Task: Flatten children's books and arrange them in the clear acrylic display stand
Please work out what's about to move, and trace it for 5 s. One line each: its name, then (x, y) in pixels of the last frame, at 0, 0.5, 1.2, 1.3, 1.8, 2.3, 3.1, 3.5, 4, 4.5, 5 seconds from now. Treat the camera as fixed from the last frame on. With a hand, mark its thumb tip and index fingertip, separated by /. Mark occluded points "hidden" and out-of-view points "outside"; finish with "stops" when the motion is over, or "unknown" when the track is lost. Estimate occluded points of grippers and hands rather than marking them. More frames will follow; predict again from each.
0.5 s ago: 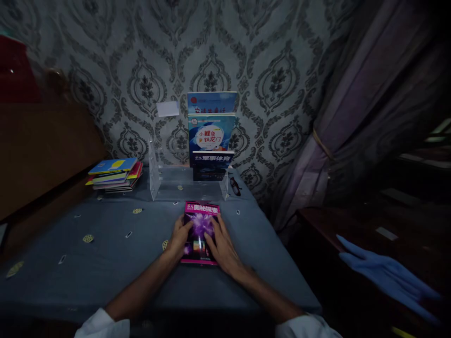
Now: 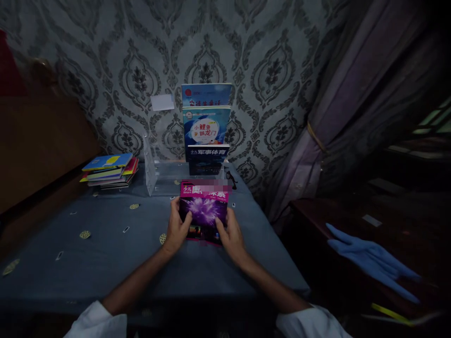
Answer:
magenta and purple children's book: (204, 212) (206, 209) (208, 186) (209, 167) (211, 147) (207, 158) (208, 159) stops
left hand: (191, 211)/(184, 198) (190, 213)/(188, 203) (191, 191)/(189, 184) (192, 175)/(191, 168) (194, 155)/(193, 148) (193, 163)/(187, 157) (193, 159)/(190, 157) (193, 159)/(189, 157) (192, 160)/(189, 158) stops
right hand: (216, 218)/(216, 209) (217, 218)/(217, 215) (221, 195)/(220, 191) (223, 178)/(222, 174) (223, 156)/(223, 153) (221, 164)/(222, 161) (223, 160)/(220, 159) (223, 161)/(221, 159) (224, 162)/(221, 160) stops

